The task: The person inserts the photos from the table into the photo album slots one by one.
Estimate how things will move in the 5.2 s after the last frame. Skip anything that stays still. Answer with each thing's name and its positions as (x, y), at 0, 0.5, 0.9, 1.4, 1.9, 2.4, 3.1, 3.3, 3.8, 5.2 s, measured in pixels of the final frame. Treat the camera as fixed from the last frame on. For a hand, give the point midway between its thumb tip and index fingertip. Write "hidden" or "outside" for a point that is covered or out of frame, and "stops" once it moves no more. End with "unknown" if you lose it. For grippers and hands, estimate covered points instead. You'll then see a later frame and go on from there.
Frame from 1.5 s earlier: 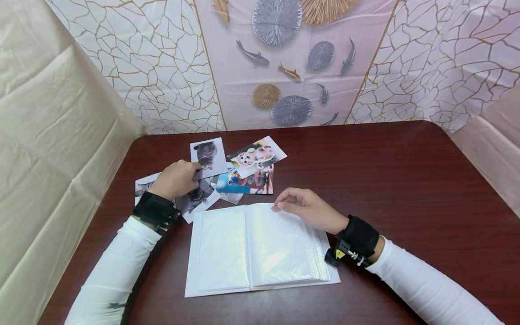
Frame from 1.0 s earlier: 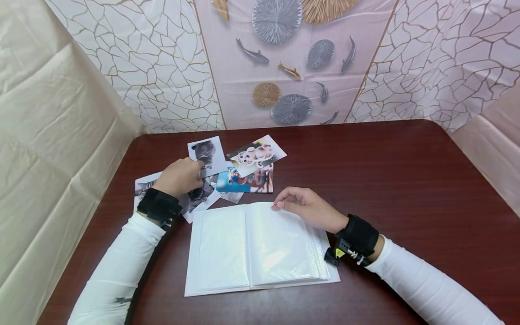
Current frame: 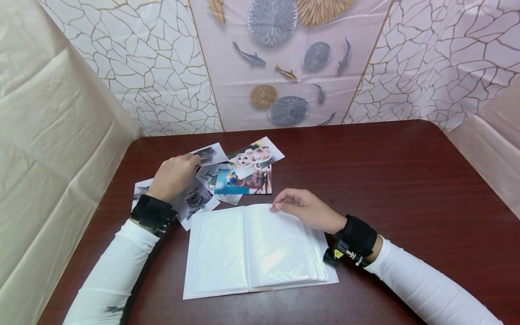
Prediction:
photo of a sitting grey cat: (208, 155) (217, 159) (233, 163) (255, 177) (263, 187) (267, 184) (273, 173) (272, 169) (269, 172) (254, 195)
left hand: (205, 166) (209, 168) (219, 172) (235, 185) (238, 191) (244, 193) (247, 181) (247, 179) (246, 181) (229, 170)
right hand: (280, 207) (280, 207) (281, 204) (285, 191) (293, 181) (299, 185) (305, 172) (306, 171) (295, 180) (279, 190)

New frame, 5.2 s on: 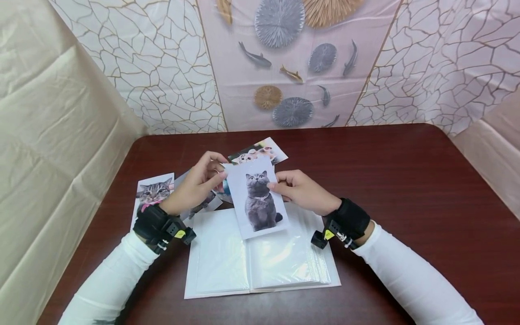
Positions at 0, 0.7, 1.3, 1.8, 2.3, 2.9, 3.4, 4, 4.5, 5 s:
photo of a sitting grey cat: (258, 196) (257, 182) (258, 182) (265, 174) (268, 172) (264, 171) (253, 168) (255, 169) (255, 169) (251, 167)
open white photo album: (255, 248) (255, 248) (257, 248) (268, 247) (277, 242) stops
left hand: (233, 170) (229, 213) (234, 213) (245, 210) (253, 207) (237, 202) (238, 207) (239, 210) (235, 208) (233, 205)
right hand: (282, 191) (282, 181) (283, 179) (290, 173) (292, 171) (285, 166) (275, 163) (278, 165) (279, 163) (273, 162)

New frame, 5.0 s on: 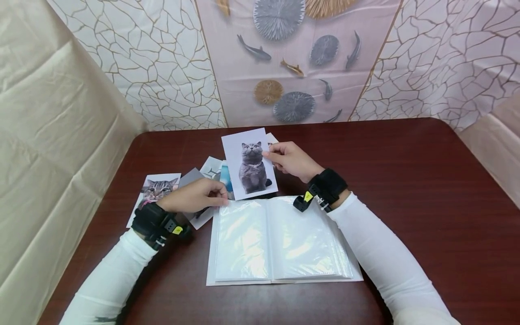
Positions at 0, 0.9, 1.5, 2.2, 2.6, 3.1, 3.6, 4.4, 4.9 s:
photo of a sitting grey cat: (250, 164) (246, 165) (244, 168) stops
left hand: (233, 202) (232, 201) (229, 195) (228, 188) stops
right hand: (273, 159) (269, 160) (267, 163) stops

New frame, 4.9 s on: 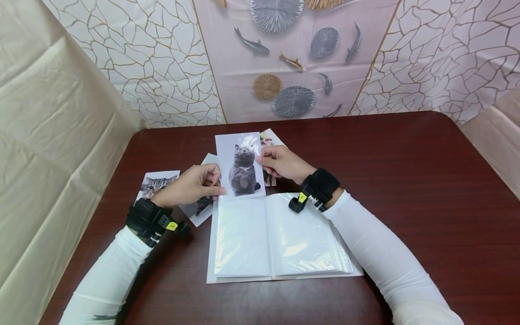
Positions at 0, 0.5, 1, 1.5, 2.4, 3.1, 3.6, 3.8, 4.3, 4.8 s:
photo of a sitting grey cat: (241, 167) (240, 166) (239, 167) (239, 167) (237, 168) (237, 172) (238, 173) (238, 174) (240, 177) (240, 179)
left hand: (225, 188) (226, 188) (231, 193) (233, 193) (230, 194) (234, 191) (235, 192) stops
right hand: (267, 164) (266, 164) (265, 164) (266, 164) (262, 165) (260, 170) (255, 145) (256, 147) (258, 151) (259, 153)

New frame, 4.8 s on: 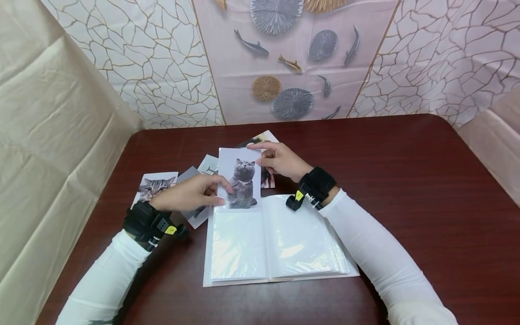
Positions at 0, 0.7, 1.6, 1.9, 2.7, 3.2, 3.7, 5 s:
photo of a sitting grey cat: (239, 181) (239, 183) (239, 186) (239, 187) (238, 192) (238, 194) (238, 196) (238, 202)
left hand: (235, 198) (235, 199) (235, 200) (235, 200) (235, 200) (235, 200) (235, 200) (234, 185)
right hand: (258, 154) (258, 157) (257, 161) (257, 161) (256, 165) (256, 167) (255, 168) (255, 172)

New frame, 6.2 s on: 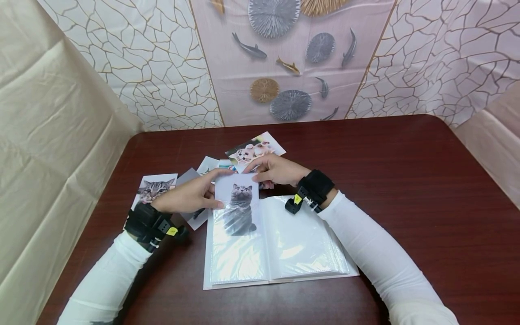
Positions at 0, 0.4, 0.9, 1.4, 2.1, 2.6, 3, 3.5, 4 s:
photo of a sitting grey cat: (237, 207) (237, 208) (237, 209) (237, 211) (237, 216) (237, 217) (237, 221) (237, 225) (237, 227)
right hand: (254, 177) (254, 177) (254, 177) (254, 178) (254, 178) (254, 183) (254, 184) stops

